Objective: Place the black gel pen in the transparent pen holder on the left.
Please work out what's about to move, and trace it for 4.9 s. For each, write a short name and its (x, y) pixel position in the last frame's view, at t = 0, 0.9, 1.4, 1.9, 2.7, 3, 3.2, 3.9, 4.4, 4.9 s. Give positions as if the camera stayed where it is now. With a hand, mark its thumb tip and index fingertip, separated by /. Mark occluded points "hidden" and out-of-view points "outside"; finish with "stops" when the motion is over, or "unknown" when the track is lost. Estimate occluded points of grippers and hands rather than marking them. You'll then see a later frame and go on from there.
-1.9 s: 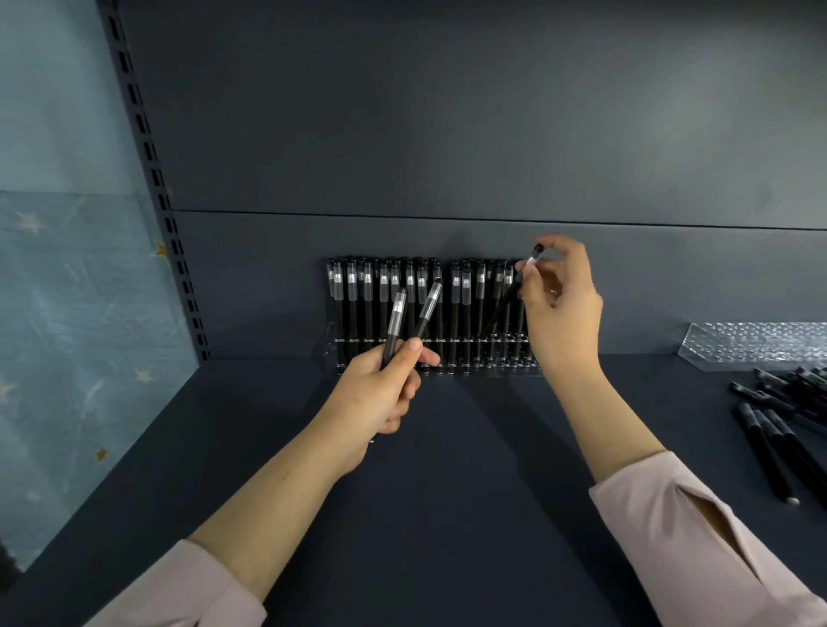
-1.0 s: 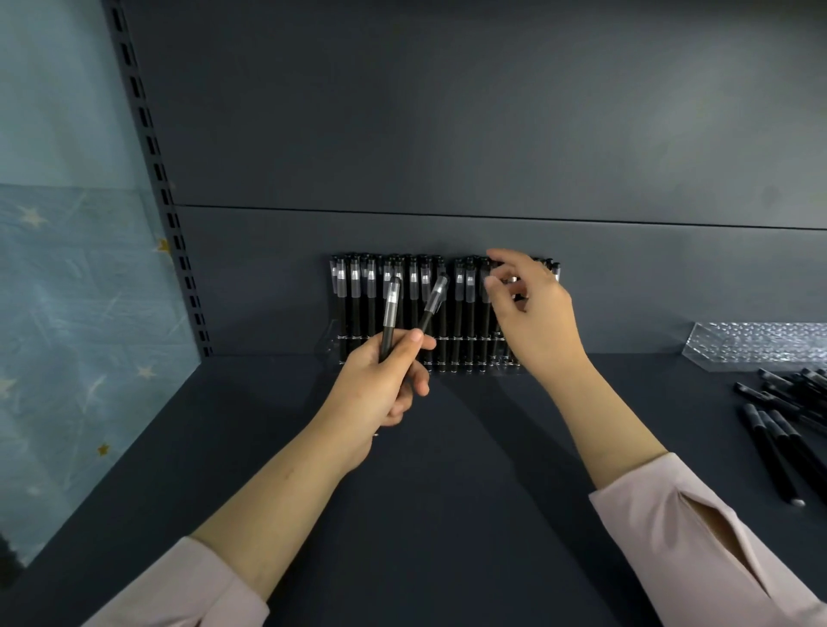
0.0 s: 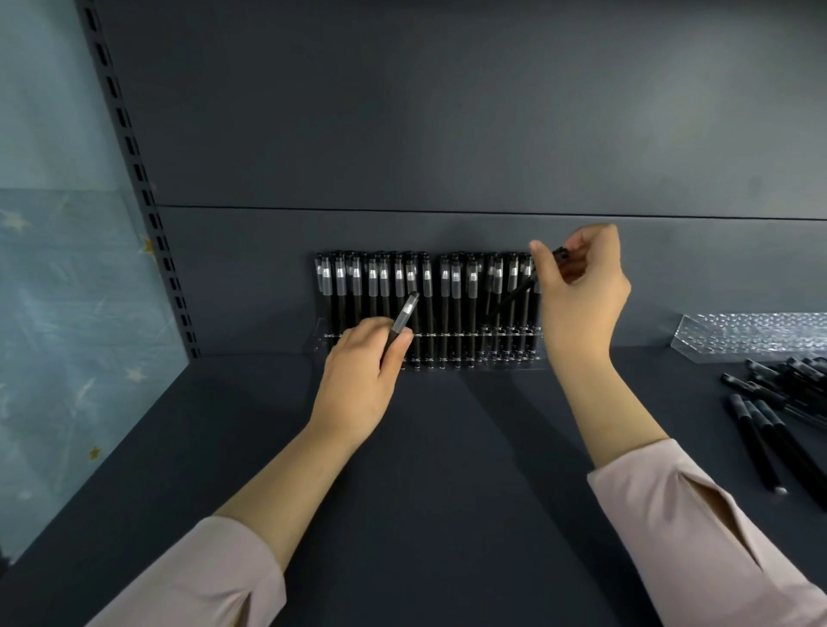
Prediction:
black gel pen: (523, 288) (494, 303) (490, 306) (485, 315) hidden hidden hidden hidden hidden hidden
black gel pen: (393, 335) (392, 335) (377, 327) (393, 315) (531, 289) (507, 307) (505, 312) hidden hidden hidden
left hand: (404, 334)/(404, 344) (403, 332)/(394, 364) (390, 319)/(393, 348) (391, 320)/(398, 324) (429, 357)/(430, 332) (428, 358)/(429, 331) (429, 356)/(431, 330) (544, 343)/(534, 323) (822, 437)/(713, 422) (726, 417)/(684, 414)
right hand: (540, 240)/(567, 252) (492, 262)/(512, 258) (499, 263)/(499, 249) (479, 271)/(475, 256) (553, 248)/(557, 241) (510, 269)/(516, 243) (507, 282)/(512, 242) (622, 342)/(624, 329) (751, 386)/(752, 402) (764, 371)/(740, 370)

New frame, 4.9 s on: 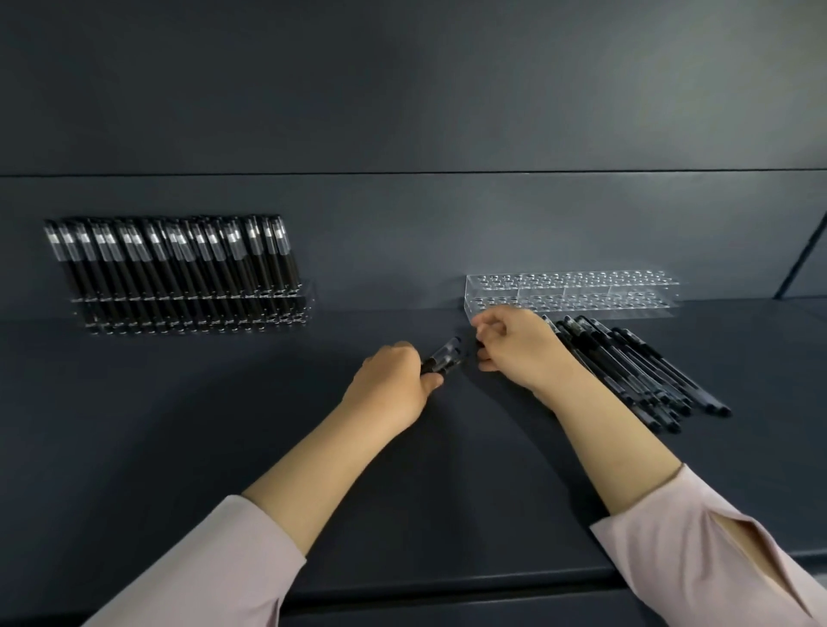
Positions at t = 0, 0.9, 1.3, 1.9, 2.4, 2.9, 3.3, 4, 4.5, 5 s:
black gel pen: (443, 358) (258, 286) (194, 236) (222, 264) (235, 274) hidden hidden hidden hidden hidden
black gel pen: (441, 362) (173, 276) (127, 285) (137, 283) (137, 283) (151, 280) (223, 266) (234, 255) (246, 267) (207, 289)
black gel pen: (437, 357) (164, 276) (125, 288) (134, 285) (135, 284) (152, 281) (165, 292) (167, 293) (168, 293) (165, 286)
left hand: (437, 373)/(410, 371) (175, 277)/(198, 294) (130, 295)/(151, 303) (134, 285)/(155, 303) (141, 294)/(152, 299) (148, 289)/(172, 306) (159, 300)/(179, 317) (158, 300)/(174, 320) (160, 303)/(168, 319) (159, 298)/(166, 308)
right hand: (485, 327)/(471, 327) (320, 236)/(322, 230) (231, 197)/(225, 187) (244, 235)/(242, 208) (236, 249)/(230, 195) (152, 245)/(162, 249) (262, 207)/(272, 214) (249, 205)/(257, 220) (251, 229)/(256, 209) (183, 238)/(179, 232)

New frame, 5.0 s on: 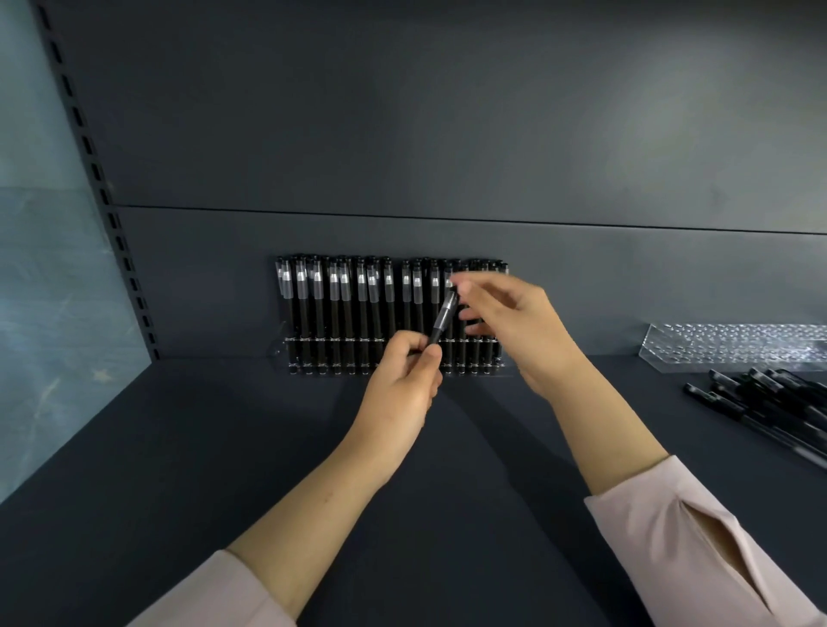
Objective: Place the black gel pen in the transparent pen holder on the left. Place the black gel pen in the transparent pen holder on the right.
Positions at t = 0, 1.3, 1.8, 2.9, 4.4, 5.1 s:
black gel pen: (437, 332) (513, 311) (504, 315) hidden hidden hidden
bunch of gel pens: hidden hidden hidden (804, 431) (733, 413) (756, 373)
left hand: (435, 345)/(443, 356) (427, 356)/(425, 335) (427, 353)/(427, 331) (822, 418)/(729, 399) (759, 424)/(703, 396) (802, 368)/(764, 363)
right hand: (463, 285)/(450, 278) (523, 284)/(531, 257) (507, 299)/(520, 250) (819, 409)/(793, 388) (817, 365)/(801, 372) (796, 330)/(792, 329)

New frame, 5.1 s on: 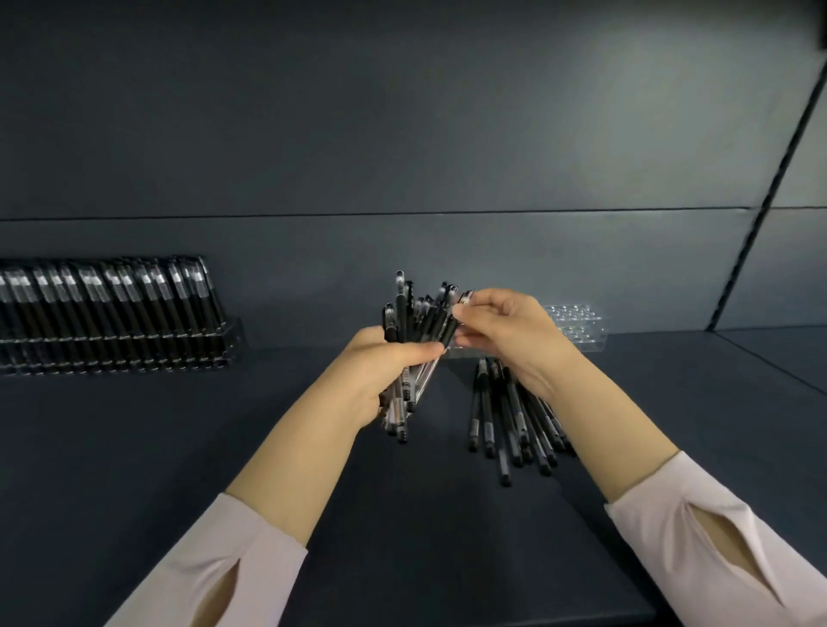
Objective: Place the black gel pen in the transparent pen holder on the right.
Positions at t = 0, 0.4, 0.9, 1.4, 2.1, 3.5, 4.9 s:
bunch of gel pens: (406, 356) (343, 315) (351, 328) (348, 326) (356, 331) (351, 330) (359, 326)
clear gel pen with black grip: (442, 344) (415, 247) (398, 267) (391, 285) stops
clear gel pen with black grip: hidden hidden hidden hidden (431, 278) (412, 288) (409, 287)
left hand: (446, 348)/(430, 345) (367, 301)/(367, 298) (371, 323)/(377, 309) (369, 312)/(371, 303) (382, 315)/(380, 309) (376, 312)/(380, 307) (382, 311)/(390, 302)
right hand: (453, 309)/(455, 309) (449, 218)/(455, 201) (412, 245)/(415, 230) (405, 274)/(410, 226) (448, 244)/(465, 224) (409, 259)/(414, 235) (462, 246)/(474, 230)

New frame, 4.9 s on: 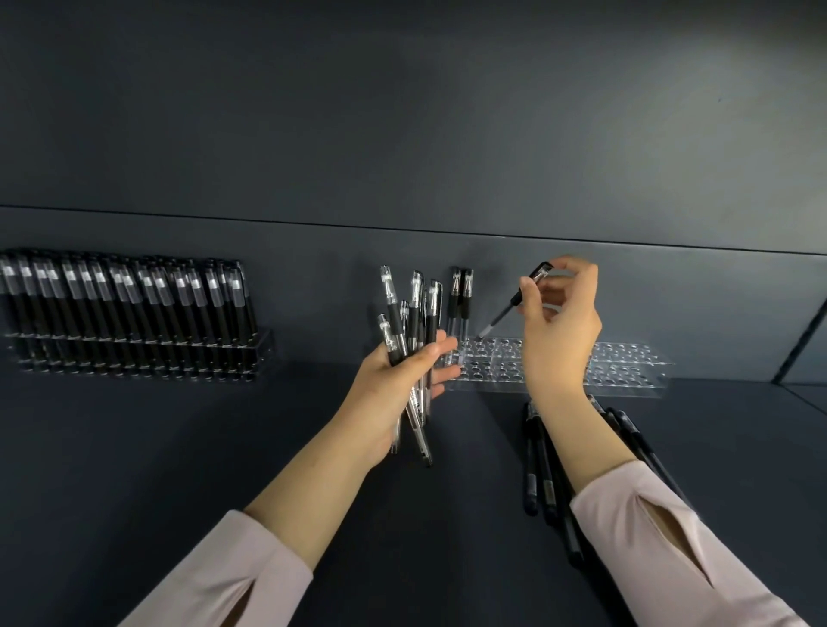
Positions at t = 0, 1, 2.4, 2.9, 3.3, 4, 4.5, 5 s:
bunch of gel pens: (410, 357) (402, 363) (413, 367) (416, 368) (417, 367) (418, 356) (440, 349) (434, 348)
clear gel pen with black grip: (514, 301) (481, 317) stops
clear gel pen with black grip: hidden hidden (514, 305) (495, 320) stops
clear gel pen with black grip: hidden hidden hidden (442, 338) (455, 334) (554, 291) (550, 288) (528, 305)
left hand: (436, 343)/(444, 332) (423, 342)/(437, 345) (433, 346)/(434, 337) (439, 346)/(442, 345) (449, 345)/(453, 344) (448, 329)/(451, 336) (453, 335)/(467, 328) (452, 325)/(460, 314)
right hand: (529, 278)/(548, 263) (480, 301)/(494, 256) (520, 279)/(543, 270) (497, 292)/(513, 269) (472, 294)/(466, 297) (581, 267)/(602, 243) (559, 264)/(573, 240) (529, 284)/(535, 258)

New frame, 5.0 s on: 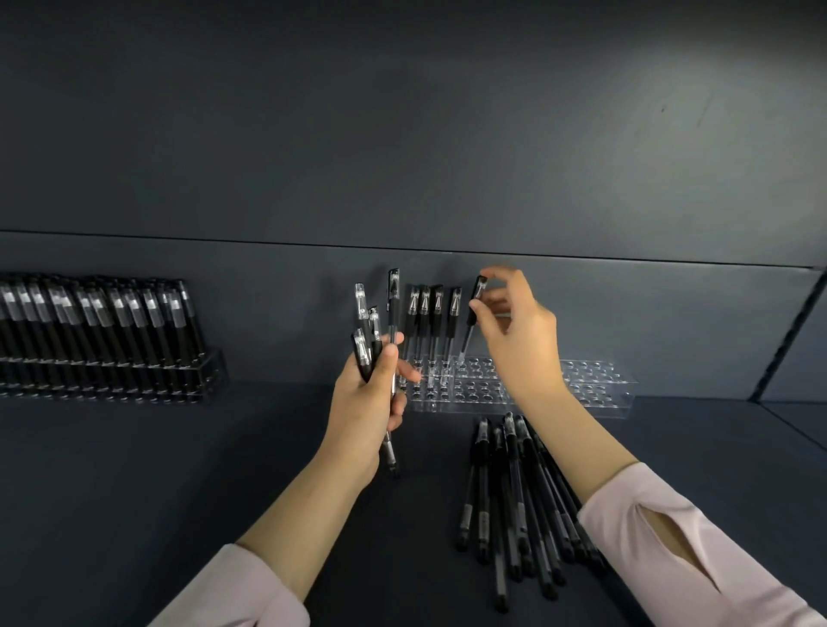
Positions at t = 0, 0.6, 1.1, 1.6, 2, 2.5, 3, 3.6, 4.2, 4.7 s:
bunch of gel pens: (373, 368) (385, 371) (409, 391) (398, 380) (398, 381) (402, 379) (411, 381) (403, 366) (411, 366) (414, 365)
clear gel pen with black grip: (393, 326) (421, 332) (485, 309) (501, 312) (478, 327) (471, 334) stops
clear gel pen with black grip: hidden hidden hidden hidden (419, 348) (424, 348) (441, 349) (535, 304) (503, 321) (488, 335)
left hand: (393, 344)/(403, 332) (412, 341)/(426, 344) (428, 356)/(437, 369) (418, 349)/(428, 349) (419, 351)/(432, 345) (423, 356)/(442, 357) (436, 354)/(458, 357) (420, 344)/(431, 345) (425, 352)/(438, 352) (427, 351)/(437, 356)
right hand: (476, 300)/(481, 274) (467, 294)/(462, 269) (517, 279)/(537, 257) (525, 289)/(538, 266) (496, 301)/(494, 273) (479, 299)/(473, 274) (453, 314)/(454, 289) (573, 281)/(577, 253) (525, 293)/(515, 269) (502, 319)/(491, 278)

